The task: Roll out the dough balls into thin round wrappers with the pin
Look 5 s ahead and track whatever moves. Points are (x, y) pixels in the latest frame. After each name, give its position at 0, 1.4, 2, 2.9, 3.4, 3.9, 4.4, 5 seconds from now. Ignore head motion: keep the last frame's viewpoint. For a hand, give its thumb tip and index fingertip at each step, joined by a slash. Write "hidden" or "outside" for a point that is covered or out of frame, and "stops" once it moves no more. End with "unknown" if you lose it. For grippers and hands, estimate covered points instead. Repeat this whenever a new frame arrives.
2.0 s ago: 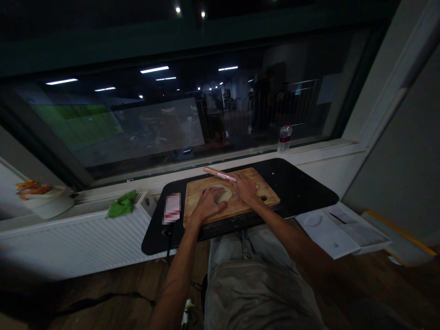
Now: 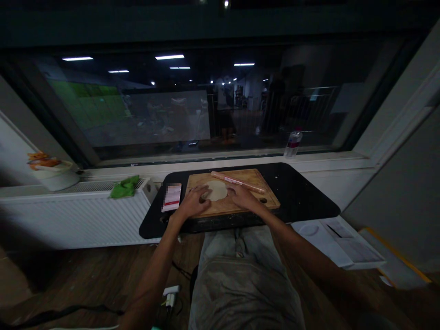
left hand: (209, 200)/(212, 191) (214, 199)/(213, 198) (214, 197)/(215, 199) (208, 201)/(210, 202) (208, 201)/(213, 198) (213, 201)/(212, 197) (212, 200)/(213, 202) (219, 200)/(218, 202)
right hand: (228, 190)/(223, 191) (218, 198)/(218, 200) (218, 197)/(218, 198) (212, 200)/(214, 200) (219, 199)/(219, 201) (214, 200)/(216, 201) (219, 199)/(217, 199) (224, 197)/(222, 198)

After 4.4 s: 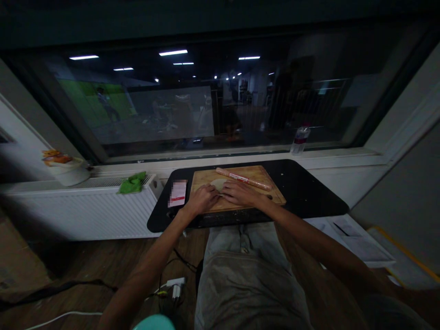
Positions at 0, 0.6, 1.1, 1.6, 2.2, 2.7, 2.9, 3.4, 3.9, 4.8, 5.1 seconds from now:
wooden rolling pin with red label: (243, 180) (243, 180) (243, 180) (243, 180) (243, 180) (240, 173) (232, 168) (234, 169) (240, 165) stops
left hand: (217, 197)/(217, 198) (224, 197)/(223, 199) (225, 203)/(225, 200) (238, 212)/(231, 201) (227, 196)/(226, 199) (229, 196)/(229, 188) (232, 193)/(227, 185) (222, 208)/(224, 186) (228, 198)/(224, 183) (218, 183)/(219, 183) (213, 181)/(213, 184)
right hand: (223, 196)/(222, 196) (229, 194)/(227, 195) (230, 196)/(225, 197) (229, 200)/(226, 200) (244, 181)/(239, 175) (241, 176)/(236, 169) (237, 172)/(231, 165) (236, 174)/(230, 165) (242, 171)/(237, 162) stops

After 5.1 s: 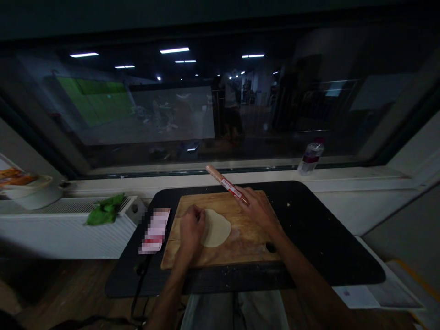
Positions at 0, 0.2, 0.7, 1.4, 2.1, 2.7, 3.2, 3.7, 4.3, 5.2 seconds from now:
wooden rolling pin with red label: (238, 194) (230, 203) (218, 223) (221, 219) (220, 219) (220, 219) (220, 216) stops
left hand: (202, 210)/(202, 214) (195, 212)/(195, 221) (193, 214)/(199, 207) (202, 206)/(202, 198) (203, 207)/(206, 198) (201, 209)/(203, 200) (204, 202)/(205, 199) (204, 206)/(205, 204) (204, 213)/(204, 211) (203, 208)/(201, 209)
right hand: (239, 198)/(233, 186) (233, 207)/(226, 196) (230, 228)/(221, 222) (230, 203)/(227, 196) (232, 206)/(226, 199) (228, 202)/(227, 195) (230, 198)/(230, 194) (229, 202)/(231, 197) (235, 212)/(233, 209) (236, 208)/(237, 206)

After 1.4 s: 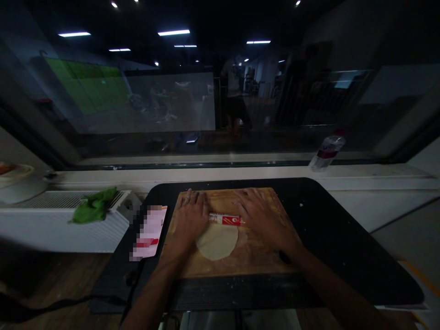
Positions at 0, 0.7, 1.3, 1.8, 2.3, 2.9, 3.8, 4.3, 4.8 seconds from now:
wooden rolling pin with red label: (224, 219) (223, 218) (223, 219) (223, 214) (222, 213) (220, 213) (223, 212) stops
left hand: (203, 204)/(203, 194) (204, 204)/(207, 194) (202, 207)/(204, 196) (205, 199)/(206, 195) (206, 204)/(207, 200) (205, 212)/(205, 209) (205, 206)/(202, 206) unknown
right hand: (236, 201)/(231, 193) (236, 205)/(230, 196) (232, 200)/(231, 191) (234, 196)/(234, 191) (233, 200)/(235, 194) (241, 212)/(237, 207) (241, 206)/(242, 204) (243, 200)/(242, 198) (243, 203)/(243, 202)

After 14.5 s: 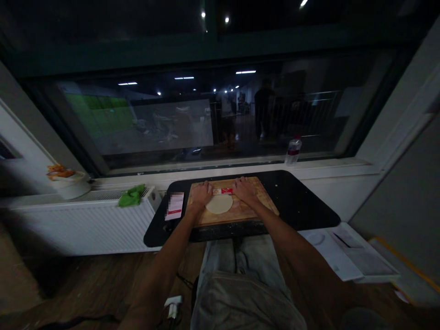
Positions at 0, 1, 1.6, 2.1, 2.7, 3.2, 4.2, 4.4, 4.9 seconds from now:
wooden rolling pin with red label: (223, 191) (218, 193) (219, 189) (219, 190) (219, 193) (220, 194) (219, 206) (220, 207) (220, 209)
right hand: (234, 184)/(235, 183) (232, 185)/(233, 184) (228, 184)/(231, 180) (226, 189)/(228, 186) (231, 188)/(232, 191) (235, 190)/(232, 192) (238, 204)/(231, 200) (239, 205)/(232, 200) (240, 209)/(232, 204)

